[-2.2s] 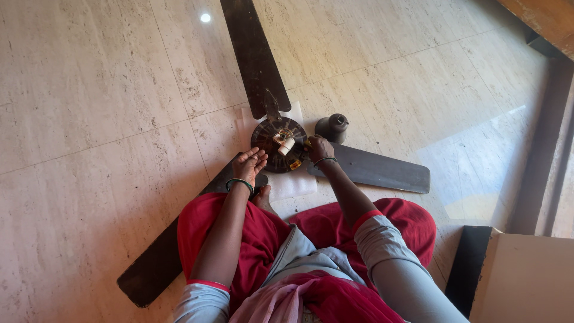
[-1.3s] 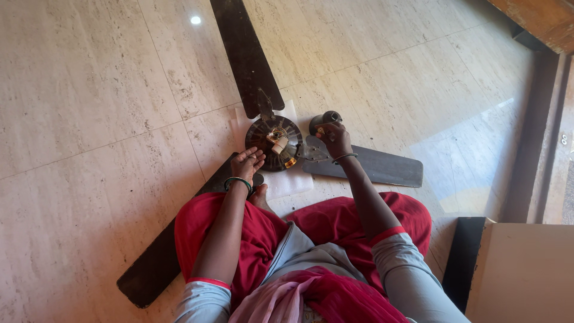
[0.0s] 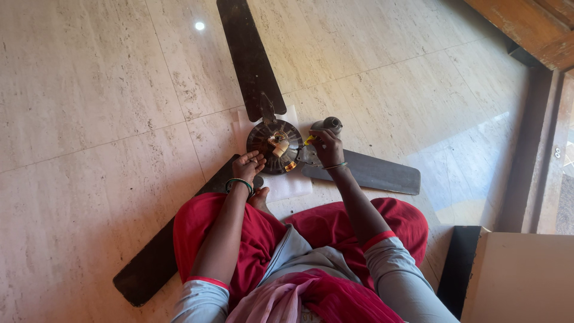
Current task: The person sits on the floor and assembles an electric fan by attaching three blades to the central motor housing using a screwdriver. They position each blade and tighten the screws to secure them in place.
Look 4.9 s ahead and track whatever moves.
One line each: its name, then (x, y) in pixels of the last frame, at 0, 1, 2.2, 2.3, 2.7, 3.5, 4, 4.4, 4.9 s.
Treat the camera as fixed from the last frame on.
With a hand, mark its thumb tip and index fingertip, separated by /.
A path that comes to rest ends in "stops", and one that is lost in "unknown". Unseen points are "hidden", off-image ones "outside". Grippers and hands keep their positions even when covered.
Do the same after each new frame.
left hand: (256, 160)/(258, 152) (263, 161)/(263, 156) stops

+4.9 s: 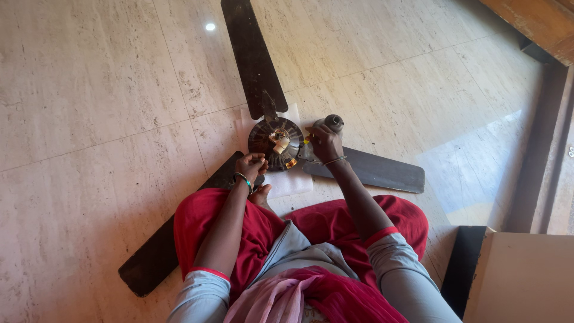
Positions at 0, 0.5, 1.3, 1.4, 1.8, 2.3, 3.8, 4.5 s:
right hand: (309, 137)/(307, 129) (311, 134)/(309, 128) (309, 139)/(307, 132) (311, 140)/(305, 132) (308, 134)/(307, 129) (308, 136)/(311, 131) (310, 139)/(316, 135) (316, 150)/(315, 150)

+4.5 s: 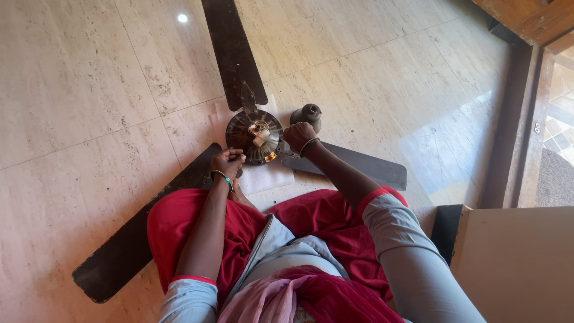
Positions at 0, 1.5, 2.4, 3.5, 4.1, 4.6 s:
yellow-handled screwdriver: (283, 139) (332, 160) (314, 155) (290, 143) stops
left hand: (244, 156)/(241, 151) (283, 152)/(282, 149) (282, 153)/(277, 143) stops
right hand: (295, 139)/(295, 140) (336, 160)/(339, 159) (319, 159)/(321, 151) (292, 145)/(287, 137) stops

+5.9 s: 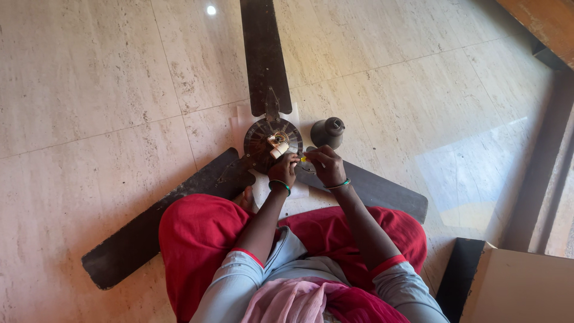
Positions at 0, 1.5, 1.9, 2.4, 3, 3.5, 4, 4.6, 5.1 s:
yellow-handled screwdriver: (303, 159) (300, 169) (298, 173) (297, 172) (298, 169) (299, 164) stops
left hand: (295, 163)/(295, 155) (227, 193)/(227, 158) (227, 188)/(229, 155) (227, 186)/(236, 153) (228, 189)/(235, 152) (230, 191)/(235, 153) stops
right hand: (310, 157)/(305, 151) (305, 167)/(304, 162) (302, 167)/(303, 164) (300, 169)/(302, 163) (299, 169)/(299, 162) (299, 166)/(299, 160) (309, 162)/(307, 155) (307, 164)/(303, 158) (305, 160)/(302, 153)

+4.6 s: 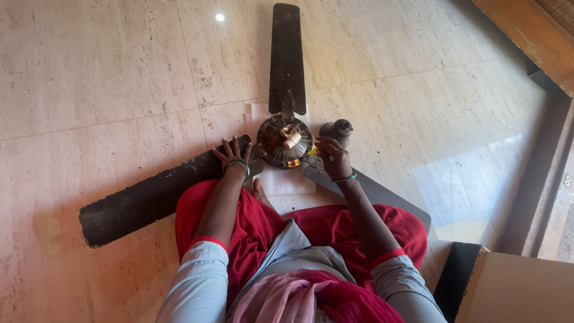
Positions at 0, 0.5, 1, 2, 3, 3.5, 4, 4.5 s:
right hand: (320, 151)/(316, 144) (318, 147)/(316, 140) (319, 151)/(317, 144) (319, 150)/(316, 143) (329, 156)/(328, 151) (317, 150)/(315, 144) (321, 153)/(319, 147) (314, 152)/(313, 146)

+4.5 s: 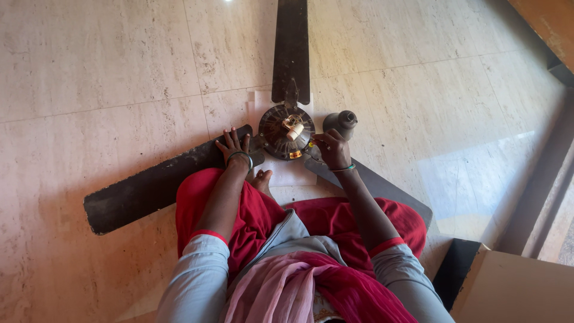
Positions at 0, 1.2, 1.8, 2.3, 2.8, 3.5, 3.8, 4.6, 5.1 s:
right hand: (315, 142)/(313, 136) (315, 138)/(313, 133) (316, 141)/(315, 133) (314, 139)/(313, 132) (313, 141)/(313, 134) (313, 140)/(310, 132) (315, 146)/(312, 143) (305, 156)/(307, 157) (300, 154)/(301, 150)

